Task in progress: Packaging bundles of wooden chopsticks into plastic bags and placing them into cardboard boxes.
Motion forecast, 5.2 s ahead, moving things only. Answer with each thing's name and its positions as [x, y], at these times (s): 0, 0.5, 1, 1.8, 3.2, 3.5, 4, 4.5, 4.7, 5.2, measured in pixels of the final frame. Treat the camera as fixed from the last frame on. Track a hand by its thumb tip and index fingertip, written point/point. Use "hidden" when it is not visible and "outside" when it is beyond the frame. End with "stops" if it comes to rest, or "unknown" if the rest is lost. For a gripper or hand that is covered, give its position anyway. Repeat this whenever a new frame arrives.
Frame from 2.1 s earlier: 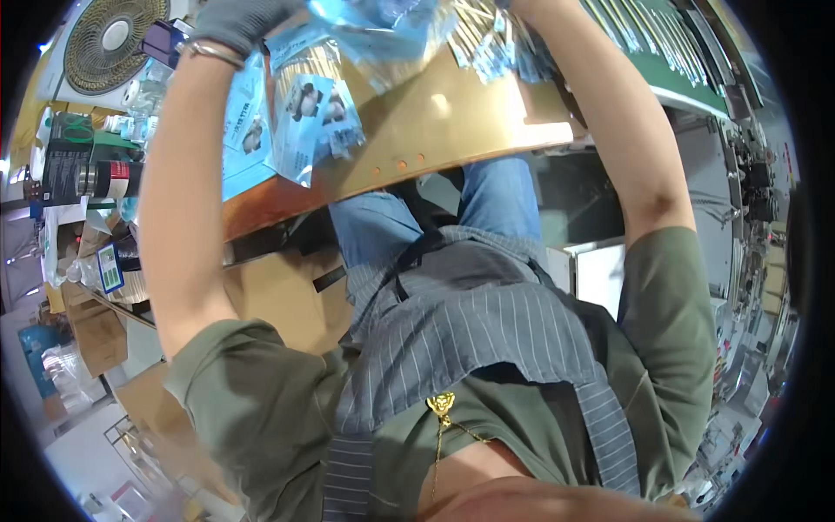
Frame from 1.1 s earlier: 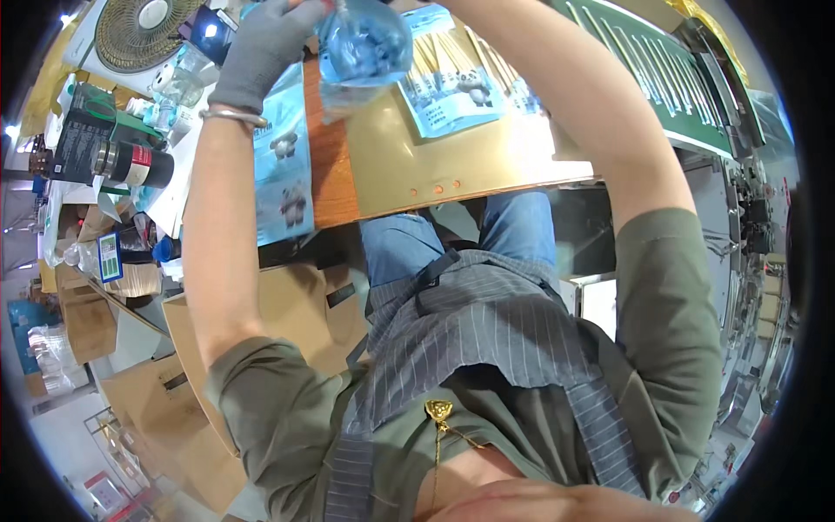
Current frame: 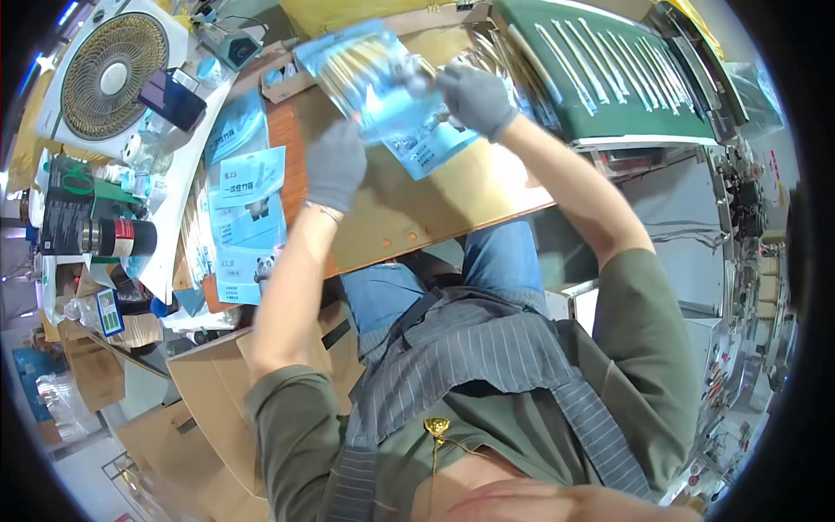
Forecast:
blue panda bag filled with chopsticks: [424, 134] [412, 143] [351, 286] [303, 396] hidden hidden hidden hidden hidden hidden
blue panda bag filled with chopsticks: [365, 81] [368, 116] [347, 277] [296, 390] hidden hidden hidden hidden hidden hidden
bundle of wrapped chopsticks: [502, 65] [502, 65] [502, 65] [502, 65] [482, 94] [465, 88] [428, 110] [397, 94] [382, 184] [380, 320]
blue panda plastic bag: [248, 238] [248, 238] [248, 238] [248, 238] [248, 238] [248, 238] [248, 238] [248, 238] [248, 238] [252, 257]
left hand: [354, 138]/[356, 125] [363, 133]/[371, 141] [372, 303]/[366, 278] [294, 401]/[305, 389] [444, 120]/[405, 98] [427, 118]/[386, 106] [410, 89]/[413, 97] [417, 160]/[398, 117] [424, 219]/[421, 183] [281, 304]/[266, 291]
right hand: [446, 89]/[436, 86] [376, 126]/[405, 122] [390, 301]/[383, 264] [317, 378]/[310, 375] [639, 63]/[647, 76] [492, 68]/[511, 56] [406, 101]/[409, 109] [397, 144]/[391, 81] [380, 188]/[375, 126] [375, 238]/[376, 247]

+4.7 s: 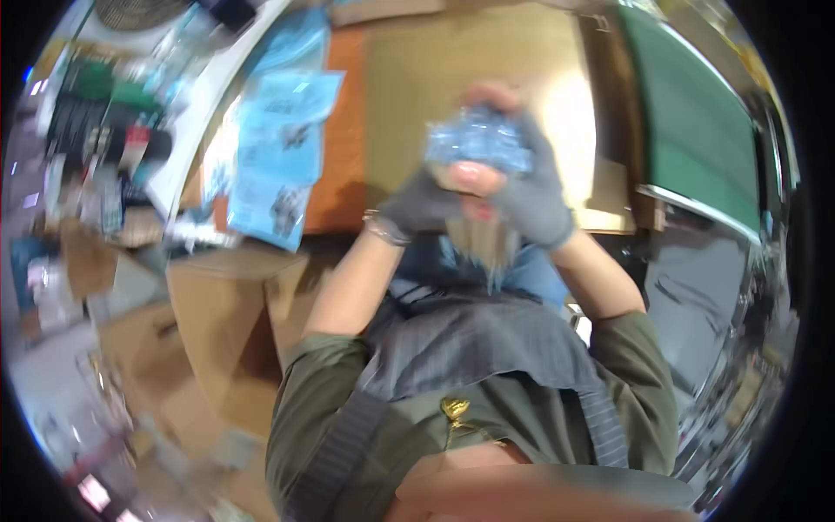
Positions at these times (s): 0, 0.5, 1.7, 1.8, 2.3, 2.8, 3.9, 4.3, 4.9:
bundle of wrapped chopsticks: [479, 176] [431, 319] [503, 277] [500, 282] [479, 205] [409, 209] [473, 253] [486, 293] [450, 357]
blue panda plastic bag: [274, 180] [274, 179] [482, 224] [483, 231] [432, 80] [413, 80] [437, 96] [442, 116] [416, 121]
left hand: [487, 208]/[494, 165] [294, 238]/[281, 221] [491, 315]/[455, 306] [490, 332]/[466, 317] [434, 31]/[400, 31] [343, 70]/[321, 75] [427, 122]/[381, 93] [487, 151]/[451, 120] [374, 148]/[306, 120]
right hand: [462, 168]/[473, 89] [430, 213]/[426, 222] [495, 310]/[491, 272] [500, 328]/[506, 294] [578, 79]/[589, 59] [465, 1]/[490, 7] [467, 34]/[461, 11] [437, 39]/[440, 37] [517, 51]/[521, 25]

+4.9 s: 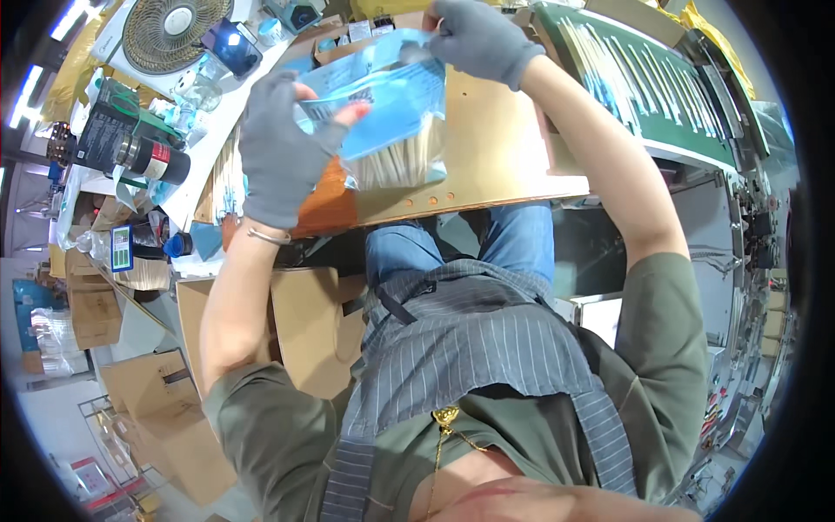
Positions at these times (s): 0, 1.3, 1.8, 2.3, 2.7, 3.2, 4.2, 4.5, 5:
bundle of wrapped chopsticks: [391, 144] [358, 138] [209, 312] [288, 339] hidden hidden hidden hidden hidden
blue panda plastic bag: [385, 115] [349, 137] [226, 328] [288, 339] hidden hidden hidden hidden hidden
bundle of wrapped chopsticks: hidden [521, 101] [521, 101] [521, 101] [521, 101] [521, 101] [492, 101] stops
left hand: [351, 108]/[309, 96] [303, 151]/[347, 170] [209, 361]/[221, 338] [268, 355]/[271, 341] [240, 216]/[245, 206] [281, 183]/[275, 167] [326, 165]/[318, 142] [440, 106]/[422, 92] [438, 101]/[423, 86]
right hand: [433, 40]/[435, 27] [383, 68]/[375, 59] [271, 295]/[237, 280] [397, 206]/[380, 191] [478, 150]/[486, 128] [544, 184]/[546, 168] [521, 75]/[531, 63] [617, 88]/[631, 83] [635, 103]/[666, 112]

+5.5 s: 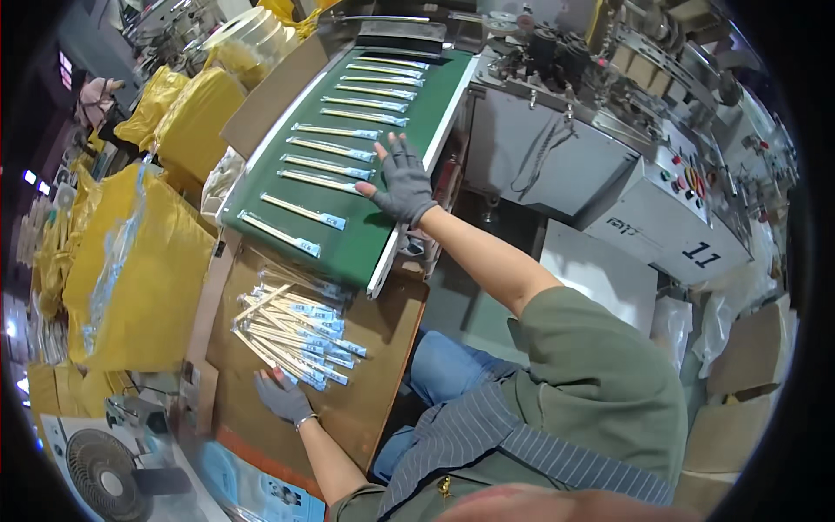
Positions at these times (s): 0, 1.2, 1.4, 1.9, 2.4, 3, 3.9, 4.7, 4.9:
bundle of wrapped chopsticks: [298, 333] [298, 336] [292, 325] [300, 363] [265, 406] [392, 465] [399, 466] [427, 424] [429, 426]
blue panda plastic bag: [261, 489] [261, 489] [261, 489] [261, 489] [261, 489] [259, 488] [269, 469] [313, 429] [308, 430]
blue panda plastic bag: hidden hidden hidden hidden hidden hidden [265, 516] [291, 479] [291, 479]
left hand: [276, 370]/[261, 371] [299, 366]/[278, 361] [280, 350]/[272, 346] [255, 355]/[272, 346] [293, 421]/[252, 398] [314, 495]/[306, 493] [295, 462]/[298, 472] [382, 418]/[369, 416] [351, 426]/[353, 440]
right hand: [359, 188]/[382, 143] [327, 184]/[317, 162] [289, 289]/[275, 256] [269, 365]/[277, 350] [272, 436]/[224, 389] [331, 464]/[338, 465] [331, 469]/[312, 459] [372, 394]/[353, 397] [371, 402]/[351, 406]

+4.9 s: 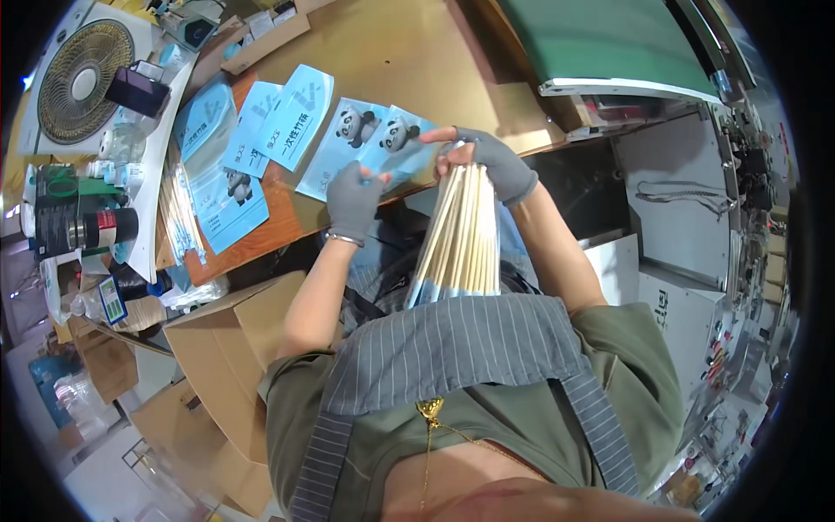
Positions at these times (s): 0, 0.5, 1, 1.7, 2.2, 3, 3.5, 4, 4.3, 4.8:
bundle of wrapped chopsticks: [459, 235] [432, 248] [414, 258] [310, 77] [191, 371] [267, 356] [267, 356] [267, 356] [267, 356] hidden
blue panda plastic bag: [346, 133] [325, 149] [384, 230] [294, 75] [221, 382] [273, 355] [273, 355] [273, 355] [273, 355] hidden
stack of blue panda bags: hidden hidden hidden hidden hidden [152, 277] [158, 273] [162, 269] [111, 361] [219, 375]
left hand: [382, 170]/[365, 184] [393, 195]/[389, 185] [386, 259]/[378, 253] [186, 121]/[208, 136] [203, 400]/[201, 376] [153, 306]/[162, 303] [168, 255]/[167, 259] [138, 283]/[137, 286] [91, 352]/[89, 354] [211, 450]/[191, 439]
right hand: [457, 155]/[426, 144] [393, 161]/[379, 172] [426, 223]/[441, 194] outside [197, 414]/[167, 390] [315, 246]/[292, 231] [325, 244]/[308, 241] [308, 272]/[284, 237] [273, 262]/[260, 238] [235, 218]/[241, 198]

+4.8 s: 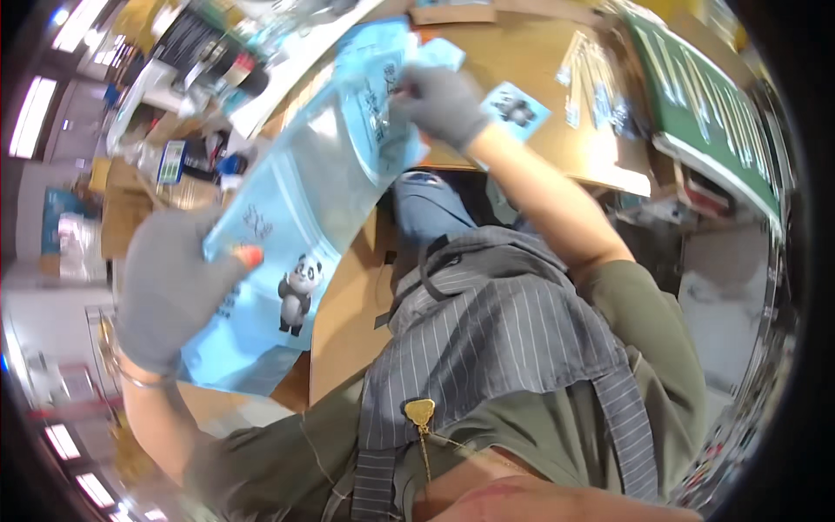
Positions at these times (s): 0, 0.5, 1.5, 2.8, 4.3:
stack of blue panda bags: [307, 209] [525, 242] [531, 200] [501, 175] [501, 169]
left hand: [253, 258]/[233, 239] [454, 218]/[438, 195] [274, 156]/[281, 158] [447, 179]/[447, 179] [462, 155]/[439, 144]
right hand: [409, 95]/[415, 89] [655, 280]/[691, 210] [625, 180]/[612, 162] [533, 141]/[530, 137] [502, 198]/[508, 173]

